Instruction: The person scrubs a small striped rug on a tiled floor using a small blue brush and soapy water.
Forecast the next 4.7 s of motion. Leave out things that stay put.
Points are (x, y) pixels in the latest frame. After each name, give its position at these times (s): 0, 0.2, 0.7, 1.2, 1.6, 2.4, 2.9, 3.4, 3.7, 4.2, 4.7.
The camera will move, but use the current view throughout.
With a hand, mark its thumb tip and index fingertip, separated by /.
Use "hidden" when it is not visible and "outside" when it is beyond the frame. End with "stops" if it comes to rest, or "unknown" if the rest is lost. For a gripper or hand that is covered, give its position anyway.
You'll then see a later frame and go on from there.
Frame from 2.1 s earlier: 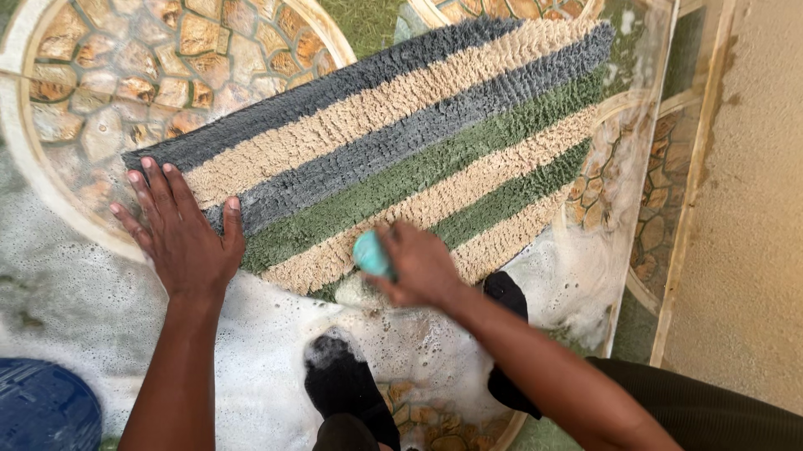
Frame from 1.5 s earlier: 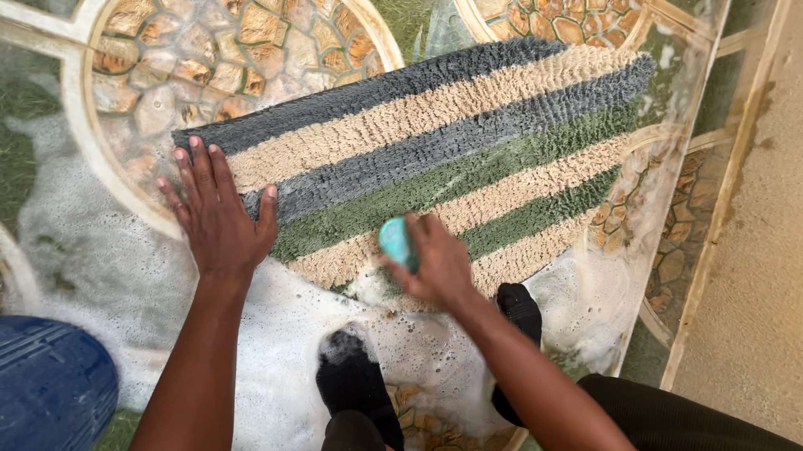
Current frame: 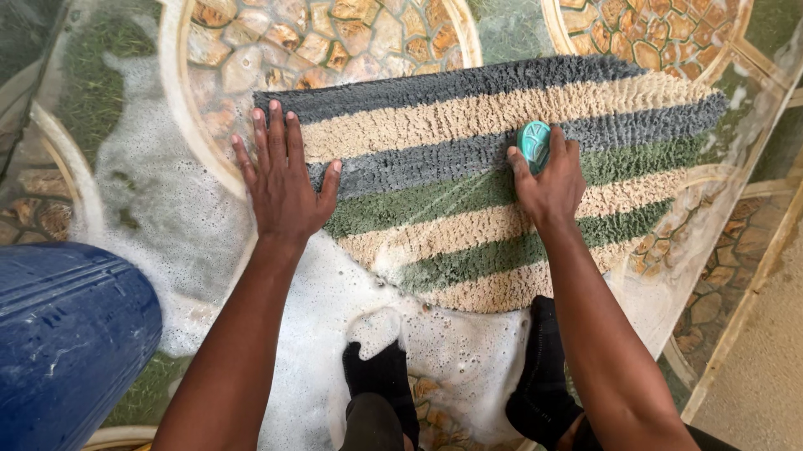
small turquoise scrub brush: (534, 145) (427, 205) (519, 141) (452, 188) (372, 232) (344, 247) (421, 162) (479, 151) (376, 240) (479, 116) (455, 119)
left hand: (335, 157)/(286, 111) (326, 163)/(277, 117) (321, 156)/(270, 109) (319, 164)/(269, 118) (316, 160)/(268, 116) (311, 158)/(271, 117) (310, 184)/(279, 113) (306, 182)/(281, 109) (302, 176)/(277, 105) (305, 178)/(279, 105) (298, 176)/(276, 113)
right hand: (506, 155)/(553, 128) (411, 217)/(448, 188) (491, 148)/(540, 125) (432, 204)/(465, 168) (359, 251)/(382, 207) (336, 271)/(358, 223) (406, 174)/(444, 140) (456, 165)/(497, 128) (366, 254)/(392, 213) (453, 128)/(501, 102) (432, 132)/(474, 104)

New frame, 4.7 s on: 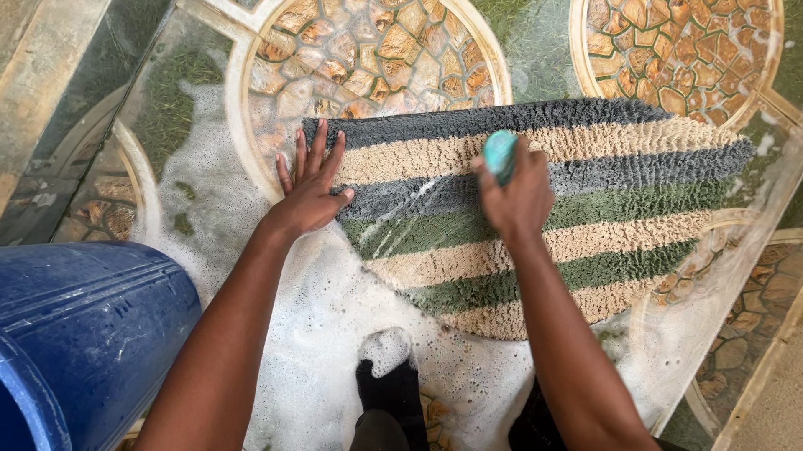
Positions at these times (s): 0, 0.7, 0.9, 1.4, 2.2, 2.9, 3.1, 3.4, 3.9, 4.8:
small turquoise scrub brush: (501, 154) (511, 136) (459, 149) (482, 134) (438, 121) (349, 169) (330, 217) (509, 112) (378, 124) (387, 111)
left hand: (351, 192)/(340, 135) (325, 167)/(342, 133) (325, 168)/(341, 137) (313, 164)/(335, 131) (303, 153)/(319, 119) (287, 147)/(320, 119) (281, 144)/(316, 118) (342, 198)/(268, 139) (361, 222)/(245, 177) (358, 226)/(235, 176)
right hand: (478, 164)/(520, 142) (477, 150)/(521, 126) (437, 162)/(476, 141) (458, 148)/(502, 120) (415, 134)/(460, 105) (335, 184)/(373, 147) (321, 233)/(340, 183) (475, 118)/(525, 105) (360, 140)/(404, 113) (365, 121)/(418, 98)

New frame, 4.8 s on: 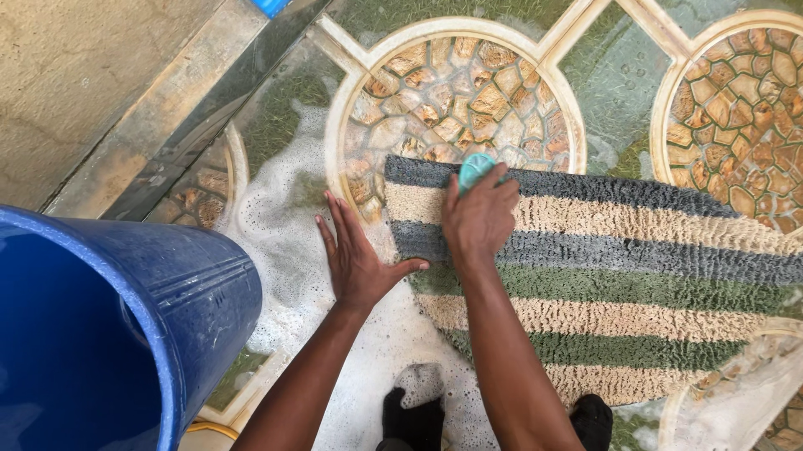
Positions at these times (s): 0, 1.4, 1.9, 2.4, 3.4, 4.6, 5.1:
small turquoise scrub brush: (476, 173) (401, 223) (456, 234) (488, 253) (423, 185) (483, 171) (493, 177)
left hand: (426, 270)/(333, 201) (407, 296)/(347, 202) (391, 292)/(359, 199) (371, 255)/(370, 193) (418, 282)/(379, 198) (422, 279)/(343, 194) (422, 283)/(335, 199)
right hand: (454, 178)/(506, 168) (383, 233)/(426, 211) (436, 242)/(481, 225) (460, 260)/(502, 238) (404, 193)/(450, 170) (458, 178)/(512, 167) (464, 178)/(515, 170)

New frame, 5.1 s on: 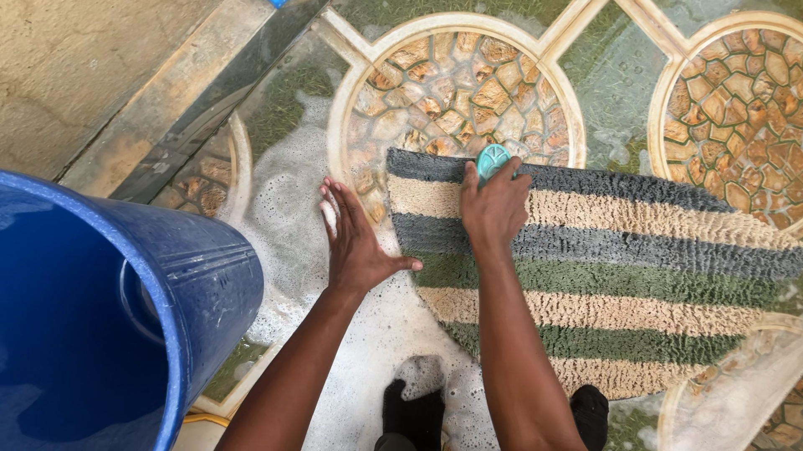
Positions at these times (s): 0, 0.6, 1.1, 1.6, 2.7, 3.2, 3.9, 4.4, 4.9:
small turquoise scrub brush: (493, 163) (392, 215) (391, 259) (367, 202) (428, 322) (405, 255) (410, 275) (434, 280) (503, 397)
left hand: (422, 270)/(334, 185) (410, 283)/(334, 186) (409, 276)/(325, 186) (409, 287)/(334, 192) (361, 213)/(387, 180) (362, 214)/(388, 178) (374, 209)/(390, 183) (404, 234)/(392, 175) (400, 213)/(392, 169)
right hand: (464, 165)/(514, 156) (396, 239)/(389, 188) (391, 271)/(384, 225) (378, 223)/(364, 170) (433, 334)/(412, 296) (403, 278)/(398, 233) (418, 298)/(402, 257) (443, 300)/(425, 258) (508, 412)/(486, 375)

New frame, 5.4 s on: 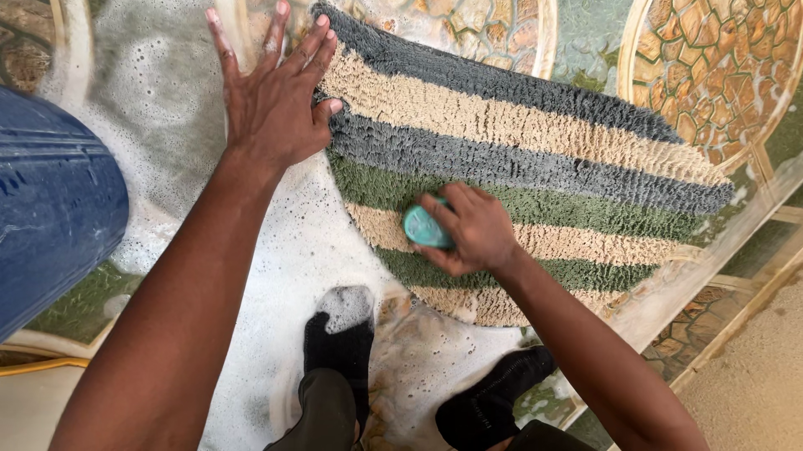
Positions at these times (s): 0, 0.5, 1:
small turquoise scrub brush: (427, 224) (481, 253) (397, 173)
left hand: (336, 103)/(328, 40) (337, 106)/(344, 47) (334, 105)/(343, 50)
right hand: (420, 242)/(425, 197) (464, 271)/(472, 226) (382, 191)/(404, 144)

